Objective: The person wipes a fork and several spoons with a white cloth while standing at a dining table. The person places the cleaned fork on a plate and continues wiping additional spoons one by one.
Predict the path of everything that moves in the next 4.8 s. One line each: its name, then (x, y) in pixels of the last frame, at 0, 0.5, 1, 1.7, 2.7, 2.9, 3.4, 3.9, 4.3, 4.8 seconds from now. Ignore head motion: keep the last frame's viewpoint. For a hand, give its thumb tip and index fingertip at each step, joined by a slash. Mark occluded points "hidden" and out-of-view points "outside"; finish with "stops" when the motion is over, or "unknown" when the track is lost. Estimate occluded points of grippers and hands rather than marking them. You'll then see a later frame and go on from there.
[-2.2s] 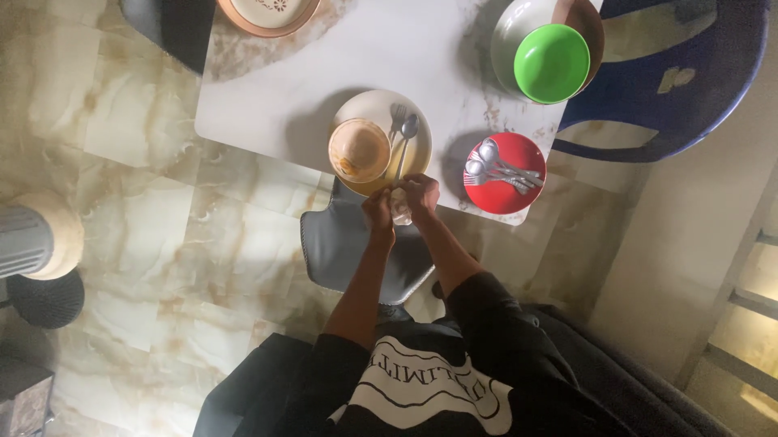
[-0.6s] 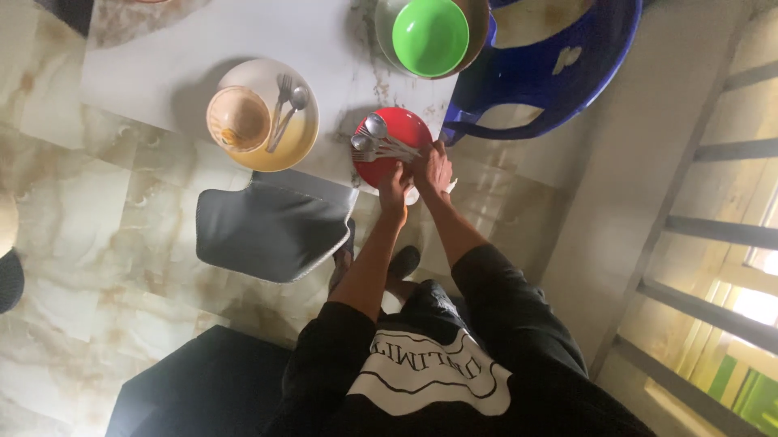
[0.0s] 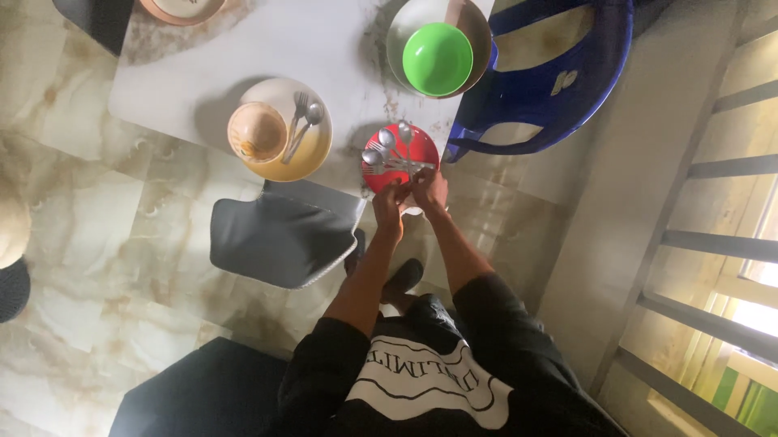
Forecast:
white cloth: (413, 206) (407, 265) (458, 295) (524, 328) (560, 374) (557, 366) (566, 365) (559, 362) (562, 351) (596, 396)
metal spoon: (408, 152) (401, 204) (443, 261) (510, 414) outside outside outside outside outside outside
left hand: (392, 185)/(402, 180) (413, 210)/(419, 201) (438, 251)/(455, 226) (476, 327)/(519, 313) (514, 367)/(535, 365) (513, 365)/(536, 358) (515, 361)/(533, 361) (519, 358)/(527, 359) (509, 352)/(531, 347) (521, 355)/(535, 346)
right hand: (412, 183)/(414, 179) (403, 240)/(402, 229) (469, 295)/(480, 279) (512, 322)/(533, 326) (541, 369)/(573, 370) (545, 364)/(571, 363) (553, 362)/(577, 362) (545, 359)/(566, 359) (549, 353)/(572, 352) (605, 395)/(624, 403)

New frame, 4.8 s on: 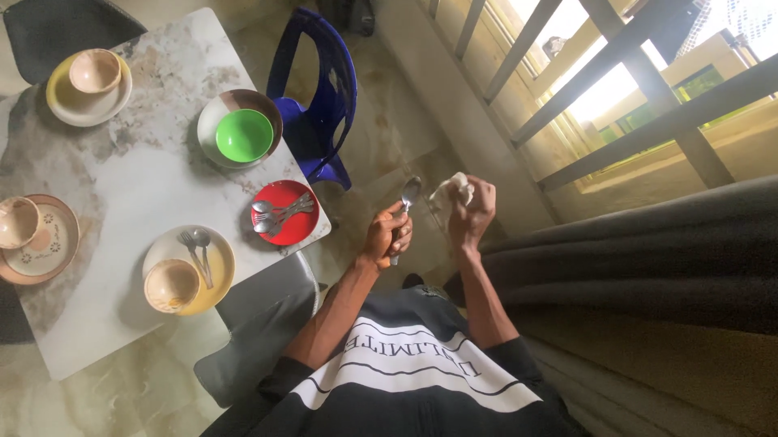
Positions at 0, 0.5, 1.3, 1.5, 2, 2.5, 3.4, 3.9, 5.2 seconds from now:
white cloth: (452, 189) (416, 185) (438, 171) (441, 182) (414, 191) (419, 184) (411, 183) (413, 176) (414, 173)
left hand: (405, 214)/(413, 203) (402, 224)/(414, 202) (397, 209)/(404, 208) (402, 209)/(404, 216) (398, 223)/(418, 208) (398, 233)/(420, 206) (389, 228)/(409, 198) stops
right hand: (454, 184)/(465, 177) (411, 193)/(413, 181) (440, 174)/(446, 165) (449, 184)/(453, 177) (413, 203)/(411, 191) (414, 196)/(415, 184) (409, 195)/(407, 184) (416, 184)/(417, 172) (417, 183)/(414, 168)

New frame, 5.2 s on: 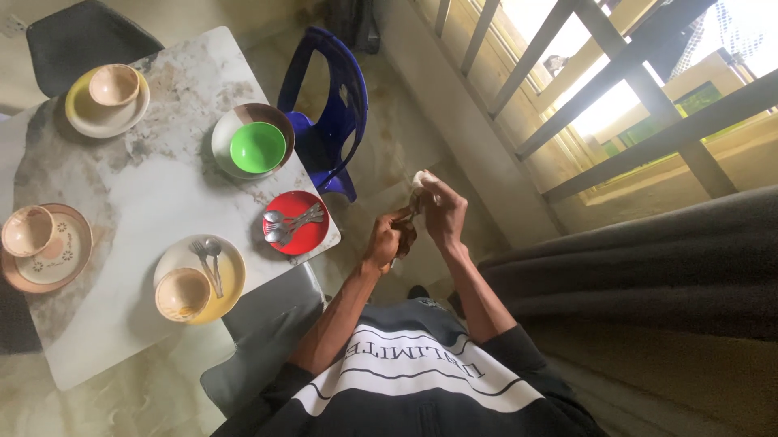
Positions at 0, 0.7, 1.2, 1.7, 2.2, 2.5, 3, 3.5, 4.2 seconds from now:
white cloth: (422, 180) (418, 185) (416, 180) (417, 181) (417, 189) (417, 196) (418, 193) (445, 177) (425, 187)
left hand: (399, 233)/(420, 203) (399, 232)/(422, 205) (396, 231)/(421, 203) (399, 230)/(421, 203) (396, 232)/(421, 208) (400, 228)/(420, 218) (402, 226)/(424, 209) (418, 223)/(427, 219) (405, 234)/(427, 202)
right hand: (425, 189)/(423, 175) (417, 194)/(416, 180) (418, 189)/(416, 176) (416, 188)/(415, 177) (417, 198)/(418, 189) (415, 210)/(416, 199) (418, 202)/(418, 194) (445, 172)/(447, 168) (429, 192)/(429, 180)

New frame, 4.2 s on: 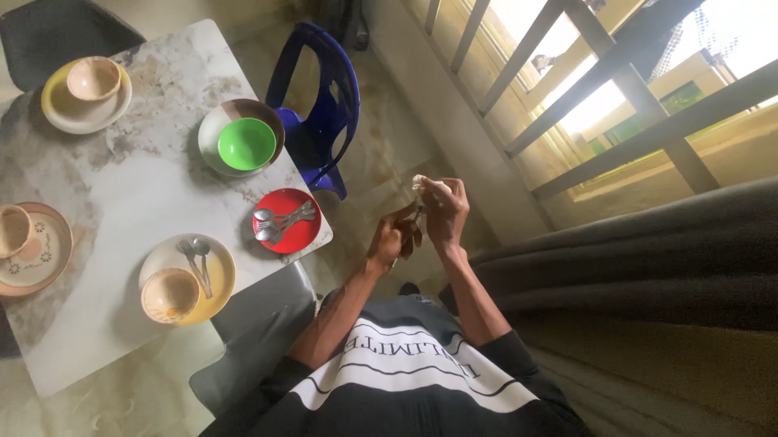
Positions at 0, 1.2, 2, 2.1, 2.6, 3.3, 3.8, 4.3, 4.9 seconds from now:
white cloth: (421, 185) (423, 192) (422, 184) (431, 182) (432, 185) (420, 194) (434, 196) (418, 194) (427, 194)
left hand: (402, 232)/(424, 200) (409, 207)/(423, 201) (412, 219)/(432, 199) (413, 212)/(432, 201) (407, 207)/(418, 209) (407, 215)/(413, 208) (408, 222)/(417, 218) (410, 218)/(422, 212) (416, 219)/(426, 220)
right hand: (425, 190)/(425, 178) (420, 208)/(423, 198) (434, 191)/(433, 182) (436, 180)/(438, 180) (438, 184)/(442, 178) (415, 199)/(428, 181) (448, 194)/(451, 180) (421, 203)/(431, 182) (425, 207)/(429, 191)

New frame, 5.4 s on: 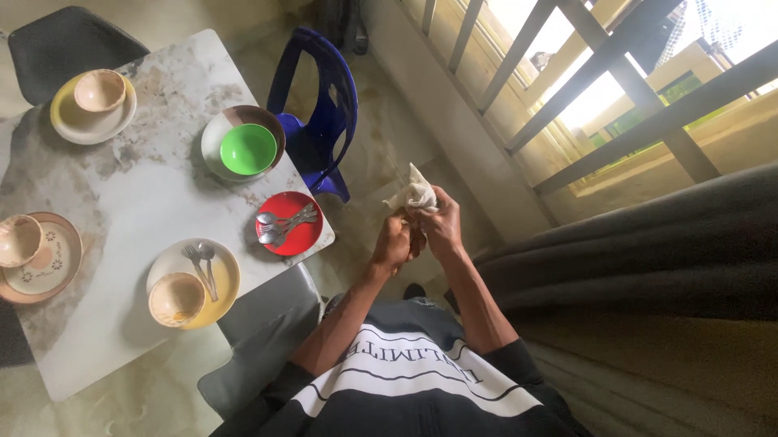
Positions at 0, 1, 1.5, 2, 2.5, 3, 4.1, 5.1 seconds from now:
white cloth: (415, 194) (418, 190) (415, 190) (441, 197) (412, 231) (411, 233) (410, 234) (408, 247)
metal spoon: hidden hidden (407, 218) (398, 213) (400, 206) (400, 210) (398, 206) (371, 194)
left hand: (407, 220)/(419, 223) (410, 233)/(421, 227) (408, 226)/(421, 220) (397, 206)/(403, 212) (402, 206)/(403, 203) (407, 205)/(414, 201) (404, 202)/(414, 200) (366, 180)/(373, 181)
right hand: (410, 208)/(414, 191) (423, 194)/(423, 185) (420, 197)/(418, 185) (452, 192)/(459, 180) (413, 214)/(410, 210) (410, 218)/(407, 213) (408, 223)/(408, 216) (409, 239)/(407, 233)

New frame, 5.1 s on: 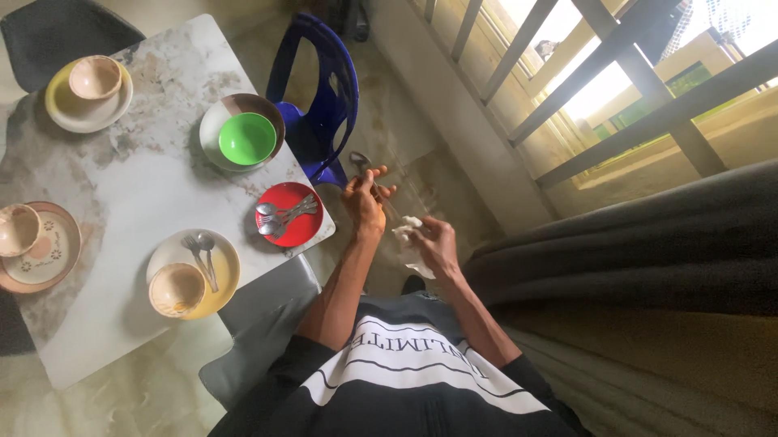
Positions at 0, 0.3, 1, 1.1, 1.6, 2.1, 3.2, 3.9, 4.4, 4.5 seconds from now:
white cloth: (410, 240) (426, 201) (411, 180) (411, 178) (415, 190) (418, 188) (421, 185) (442, 194) (410, 214) (410, 230)
metal spoon: (373, 186) (396, 204) (402, 215) (402, 214) (399, 203) (407, 210) (411, 207) (411, 204) (399, 201) (400, 200)
left hand: (368, 171)/(375, 173) (393, 194)/(401, 194) (401, 207)/(411, 206) (400, 207)/(409, 205) (401, 211)/(408, 207) (405, 219)/(414, 211) (415, 210)/(417, 206) (415, 209)/(420, 212) (399, 198)/(411, 189) (402, 199)/(413, 192)
right hand: (411, 232)/(409, 225) (429, 195)/(435, 181) (412, 180)/(414, 175) (417, 175)/(421, 169) (406, 202)/(409, 192) (420, 190)/(421, 187) (426, 188)/(432, 184) (457, 176)/(456, 172) (406, 216)/(404, 206) (404, 213)/(401, 210)

